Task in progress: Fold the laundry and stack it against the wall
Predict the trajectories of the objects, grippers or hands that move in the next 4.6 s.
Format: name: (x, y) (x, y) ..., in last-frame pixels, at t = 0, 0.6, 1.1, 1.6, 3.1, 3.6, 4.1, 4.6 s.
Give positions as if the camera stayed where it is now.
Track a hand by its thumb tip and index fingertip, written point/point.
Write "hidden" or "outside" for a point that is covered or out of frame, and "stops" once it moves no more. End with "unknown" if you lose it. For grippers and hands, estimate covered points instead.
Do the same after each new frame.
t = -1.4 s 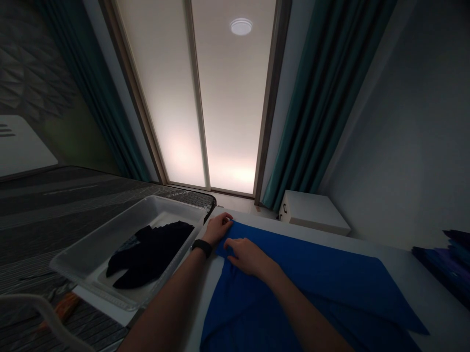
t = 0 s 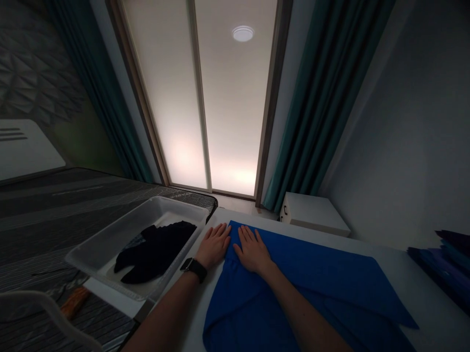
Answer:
left hand: (228, 238)/(231, 227) (230, 239)/(233, 228) (228, 239)/(231, 227) (258, 240)/(257, 227) unknown
right hand: (234, 243)/(239, 228) (252, 244)/(258, 230) (290, 250)/(294, 236) (290, 250)/(294, 236) (315, 270)/(317, 252) (320, 273)/(321, 256) (343, 280)/(330, 263) (406, 277)/(389, 269)

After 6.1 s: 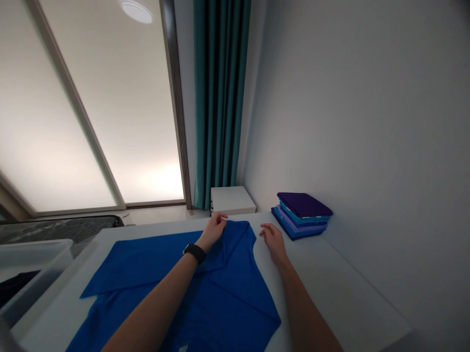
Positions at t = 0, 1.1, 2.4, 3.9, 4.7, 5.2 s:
blue marathon T-shirt: (192, 286) (189, 289) (187, 288) (187, 295) stops
left hand: (226, 221)/(228, 219) (232, 227)/(235, 228) (234, 236)/(239, 235) (240, 246)/(237, 232) (196, 249)/(193, 235) (195, 250)/(193, 235)
right hand: (264, 228)/(261, 226) (248, 224)/(247, 218) (259, 242)/(255, 233) (249, 244)/(251, 231) (249, 242)/(252, 229) (205, 244)/(211, 229)

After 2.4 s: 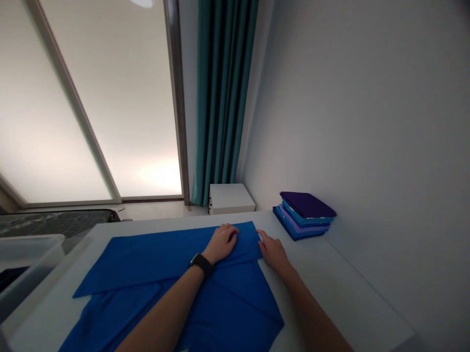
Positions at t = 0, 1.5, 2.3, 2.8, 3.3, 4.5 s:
left hand: (236, 235)/(241, 234) (242, 246)/(239, 231) (196, 248)/(193, 233) (195, 248)/(193, 232) unknown
right hand: (261, 242)/(256, 232) (251, 243)/(252, 230) (251, 241)/(254, 228) (206, 243)/(212, 228) (237, 236)/(246, 225) (207, 242)/(215, 227)

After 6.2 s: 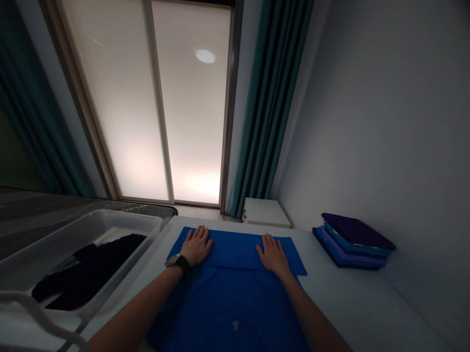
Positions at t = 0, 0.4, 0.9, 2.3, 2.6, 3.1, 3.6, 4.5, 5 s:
left hand: (212, 240)/(209, 229) (253, 247)/(251, 236) (255, 249)/(251, 236) unknown
right hand: (257, 245)/(265, 235) (258, 245)/(265, 235) (266, 243)/(272, 234) (278, 247)/(280, 237) (285, 248)/(285, 238) (286, 248)/(285, 238) stops

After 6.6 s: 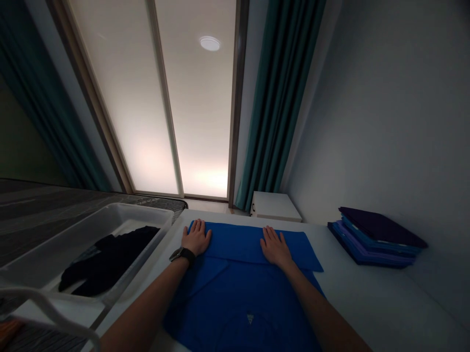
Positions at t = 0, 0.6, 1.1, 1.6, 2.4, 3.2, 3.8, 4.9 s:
blue marathon T-shirt: (247, 278) (247, 278) (247, 278) (246, 276) (248, 275) (246, 266) (246, 269) (249, 288)
left hand: (209, 230)/(203, 221) (236, 235)/(237, 223) (206, 228)/(203, 220) (196, 220)/(201, 218) (197, 223)/(198, 222) (196, 219)/(198, 217) (193, 216)/(193, 216) (167, 269)/(162, 279)

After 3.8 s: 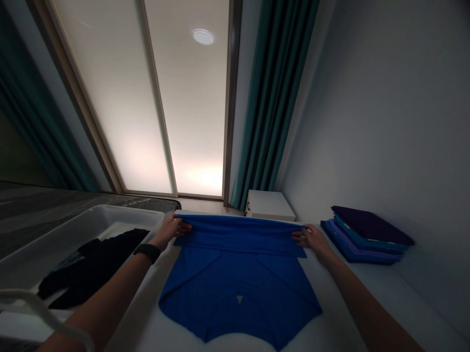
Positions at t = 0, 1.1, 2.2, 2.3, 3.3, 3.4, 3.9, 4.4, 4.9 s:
blue marathon T-shirt: (239, 272) (242, 289) (241, 274) (240, 275) (238, 276) (239, 276) (243, 272) (246, 269) (249, 271)
left hand: (185, 218)/(185, 218) (155, 276)/(150, 286) (168, 262)/(163, 265) (166, 261)/(161, 262) (170, 269)/(170, 269) (173, 269)/(171, 270) (183, 266)/(181, 266) (185, 262)/(185, 263) (178, 255)/(180, 257)
right hand: (301, 228)/(299, 227) (330, 287)/(323, 293) (315, 279)/(315, 275) (317, 278)/(316, 271) (313, 283)/(309, 273) (313, 284)/(310, 274) (316, 281)/(311, 273) (319, 275)/(314, 268) (208, 274)/(205, 271)

